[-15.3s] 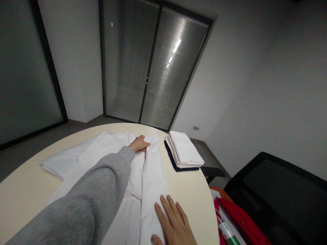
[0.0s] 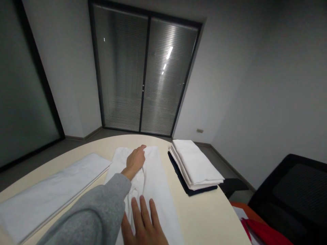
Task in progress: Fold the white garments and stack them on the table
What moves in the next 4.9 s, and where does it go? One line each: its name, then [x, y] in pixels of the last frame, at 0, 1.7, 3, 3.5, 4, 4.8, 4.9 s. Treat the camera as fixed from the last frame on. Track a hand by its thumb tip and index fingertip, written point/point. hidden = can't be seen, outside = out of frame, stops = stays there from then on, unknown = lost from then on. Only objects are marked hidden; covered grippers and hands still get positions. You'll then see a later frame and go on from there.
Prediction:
white button-up shirt: [146, 201] [146, 205] [141, 203] [139, 195] [142, 189] [141, 239] [140, 244]
left hand: [143, 151]/[146, 147] [150, 153]/[147, 143] [137, 151]/[135, 145] [117, 154]/[125, 146] [123, 152]/[127, 148] [116, 199]/[131, 188] [114, 203]/[131, 189]

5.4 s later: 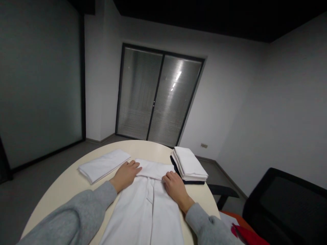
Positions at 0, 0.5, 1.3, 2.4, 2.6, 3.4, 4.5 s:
white button-up shirt: [146, 211] [143, 228] [148, 222] [147, 226] [147, 227] [146, 211] [144, 210]
left hand: [133, 173]/[143, 172] [138, 180]/[142, 175] [152, 174]/[150, 165] unknown
right hand: [166, 182]/[164, 183] [166, 186]/[164, 186] [159, 171]/[163, 165] unknown

